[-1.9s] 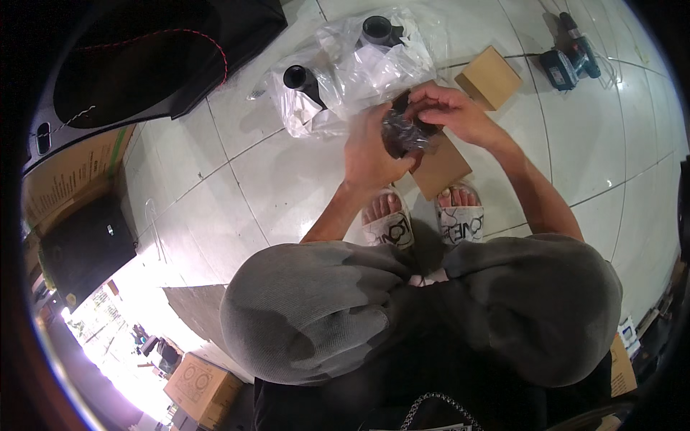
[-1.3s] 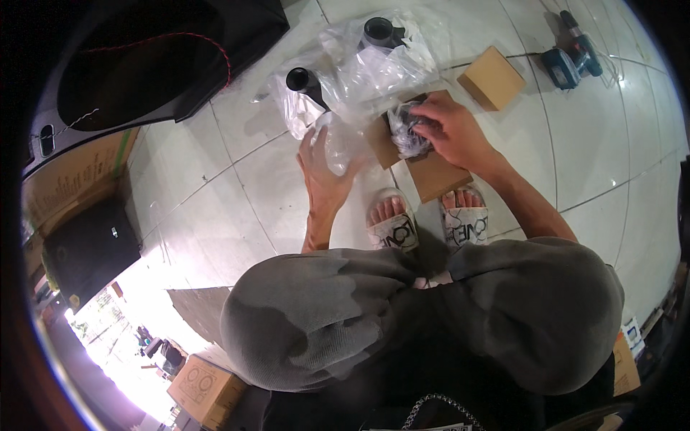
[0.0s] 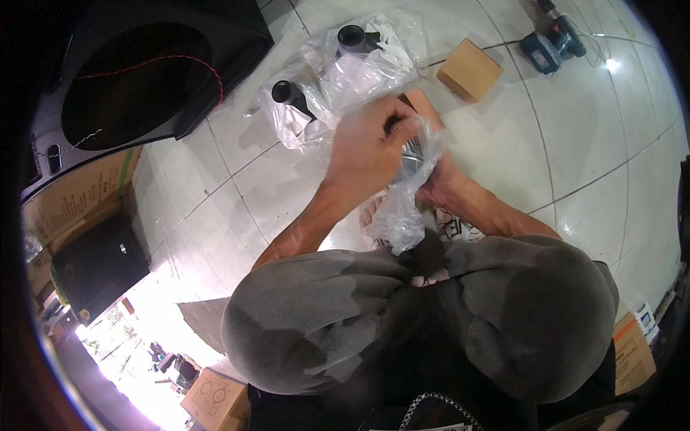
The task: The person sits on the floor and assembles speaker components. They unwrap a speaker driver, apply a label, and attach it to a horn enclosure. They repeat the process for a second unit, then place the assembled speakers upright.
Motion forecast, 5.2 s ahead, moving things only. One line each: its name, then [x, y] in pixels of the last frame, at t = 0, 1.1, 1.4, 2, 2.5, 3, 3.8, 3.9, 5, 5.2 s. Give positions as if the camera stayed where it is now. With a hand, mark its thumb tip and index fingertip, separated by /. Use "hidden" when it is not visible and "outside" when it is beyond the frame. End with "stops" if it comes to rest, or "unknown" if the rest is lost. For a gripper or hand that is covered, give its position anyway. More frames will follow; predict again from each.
round black and silver speaker driver: [412, 159] [441, 140] [473, 141] [460, 145] [450, 141] [455, 144] stops
small brown cardboard box: [420, 111] [420, 111] [420, 111] [419, 161] [407, 159] [391, 163] stops
small clear plastic bag: [404, 197] [386, 102] [407, 126] [409, 147] [407, 153] [390, 161] stops
clear plastic packing insert: hidden [336, 162] [336, 162] [336, 162] [336, 162] [344, 158] [341, 171] [339, 172] [395, 174] [396, 170]
left hand: [411, 126]/[406, 126] [369, 123]/[369, 104] [390, 141]/[396, 134] [408, 159]/[409, 141] [401, 162]/[406, 146] [375, 161]/[364, 145] [364, 193]/[352, 163] [362, 194]/[350, 169] [397, 186]/[410, 165] [401, 186]/[415, 163]
right hand: [417, 124]/[386, 126] [473, 99]/[424, 104] [494, 110]/[462, 100] [478, 120]/[454, 110] [466, 117]/[444, 108] [472, 123]/[452, 112] [471, 125]/[449, 116] stops

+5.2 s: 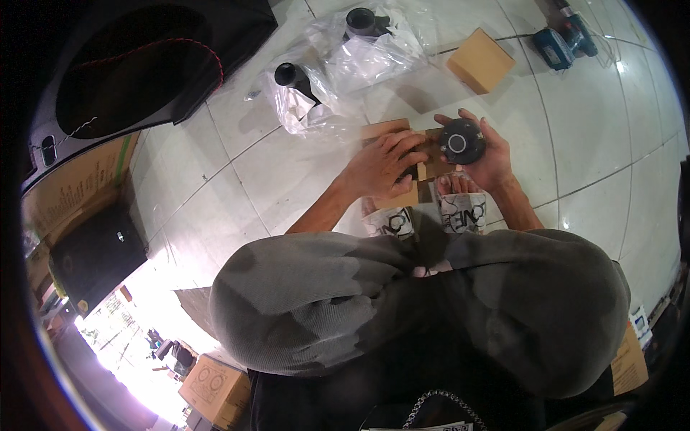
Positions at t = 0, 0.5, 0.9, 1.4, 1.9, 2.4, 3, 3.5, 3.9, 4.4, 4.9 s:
round black and silver speaker driver: [461, 141] [510, 140] [514, 173] [470, 162] [466, 164] [441, 132] [416, 138] stops
small brown cardboard box: [399, 159] [405, 157] [418, 133] [414, 134] [416, 135] [410, 135] [403, 133] [430, 137] stops
small clear plastic bag: [397, 152] [397, 152] [416, 132] hidden hidden hidden hidden hidden hidden hidden hidden
clear plastic packing insert: [403, 162] [404, 152] [416, 131] hidden hidden hidden hidden hidden hidden hidden hidden
small white printed label: hidden hidden hidden hidden hidden hidden hidden hidden [453, 92] [438, 83] [437, 113]
small white printed label: hidden hidden hidden hidden hidden hidden hidden hidden [462, 84] [495, 83] [487, 101]
left hand: [407, 178]/[423, 156] [397, 200]/[386, 130] [411, 161]/[397, 110] [396, 130]/[391, 122] [399, 134]/[393, 119] [403, 145]/[380, 111] [399, 164]/[373, 111] [341, 111]/[332, 41] [427, 98]/[426, 90] [429, 98]/[421, 102] [426, 101]/[420, 96]
right hand: [484, 118]/[459, 110] [547, 119]/[507, 108] [548, 147]/[511, 144] [502, 136]/[456, 139] [483, 136]/[450, 137] [440, 152]/[433, 107] [419, 170]/[410, 110] outside/[511, 396] [449, 99]/[447, 62] [472, 88]/[468, 80] [442, 113]/[452, 105]

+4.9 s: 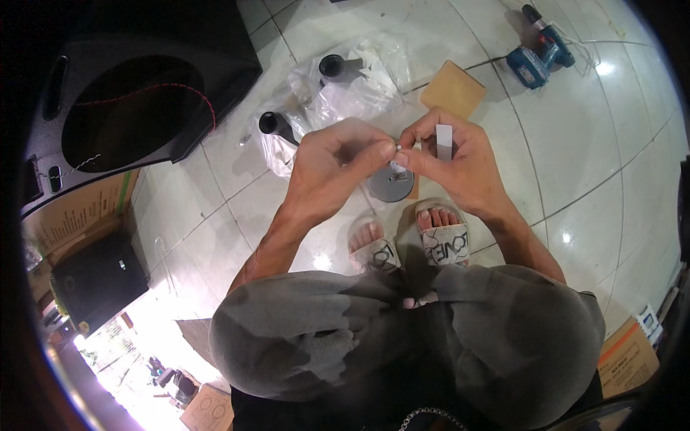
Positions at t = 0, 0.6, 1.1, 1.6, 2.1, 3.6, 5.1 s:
small white printed label: [398, 158] [394, 157] [396, 159] [411, 166] [404, 167] [402, 175] [402, 174]
left hand: [386, 149]/[384, 142] [385, 150]/[392, 154] [390, 157]/[391, 159] [382, 166]/[381, 164] [384, 165]/[387, 161] [383, 174]/[386, 168] [391, 173]/[390, 170]
right hand: [400, 159]/[411, 150] [404, 156]/[412, 147] [405, 159]/[412, 151] [401, 169]/[405, 156] [410, 169]/[417, 156] [409, 179]/[413, 164] [407, 176]/[411, 163]

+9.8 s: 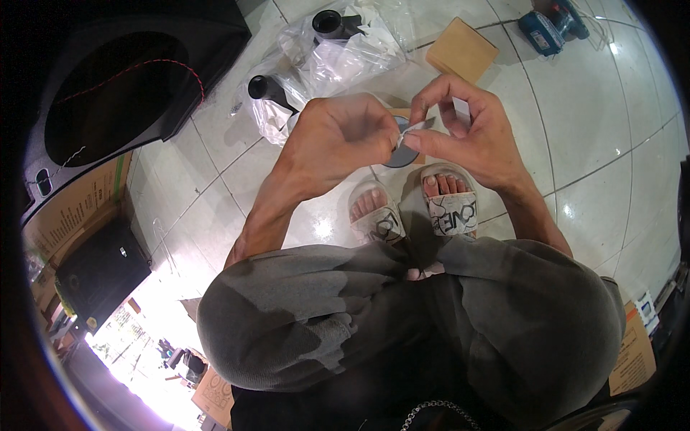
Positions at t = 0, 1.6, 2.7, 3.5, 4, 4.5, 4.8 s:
small white printed label: [408, 133] [394, 146] stops
small white printed label: [461, 110] [437, 122] [422, 123] [426, 136] [444, 121] [497, 68] [497, 67]
left hand: [394, 139]/[393, 136] [348, 155]/[346, 155] [373, 178]/[392, 164] [355, 164]/[368, 152] [341, 140]/[350, 131] [321, 62]/[335, 64] [439, 41]/[422, 38]
right hand: [412, 139]/[420, 117] [402, 132]/[409, 125] [397, 134]/[404, 113] [395, 145]/[401, 121] [414, 112]/[416, 111] [487, 67]/[496, 65] [486, 53]/[493, 49]

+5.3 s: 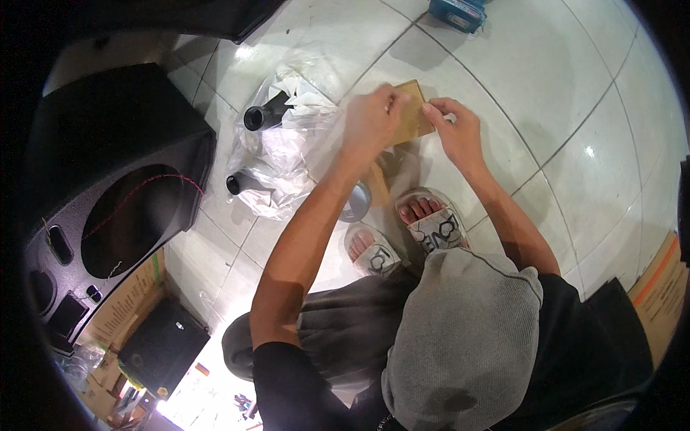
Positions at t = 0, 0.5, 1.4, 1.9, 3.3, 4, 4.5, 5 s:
small white printed label: [450, 117] [452, 108] [437, 108] [430, 86] [458, 92] hidden hidden hidden
small brown cardboard box: [408, 112] [400, 110] [389, 104] [384, 101] [386, 105] [380, 106] [386, 103] [386, 104]
round black and silver speaker driver: hidden hidden hidden [386, 97] [391, 103] [324, 119] [301, 142] [287, 135]
clear plastic packing insert: hidden hidden hidden hidden [426, 83] [382, 98] [382, 103] [387, 103]
left hand: [411, 102]/[399, 95] [422, 136]/[405, 86] [362, 112]/[368, 92] [358, 96]/[352, 96] [389, 122]/[374, 100] [293, 114]/[311, 108] [269, 141]/[292, 133] [256, 135]/[274, 126]
right hand: [426, 107]/[429, 103] [426, 102]/[428, 104] [422, 109]/[422, 93] [415, 84]/[408, 74] [430, 102]/[424, 72] [402, 117]/[396, 76] [402, 116]/[393, 100] [409, 148]/[405, 70]

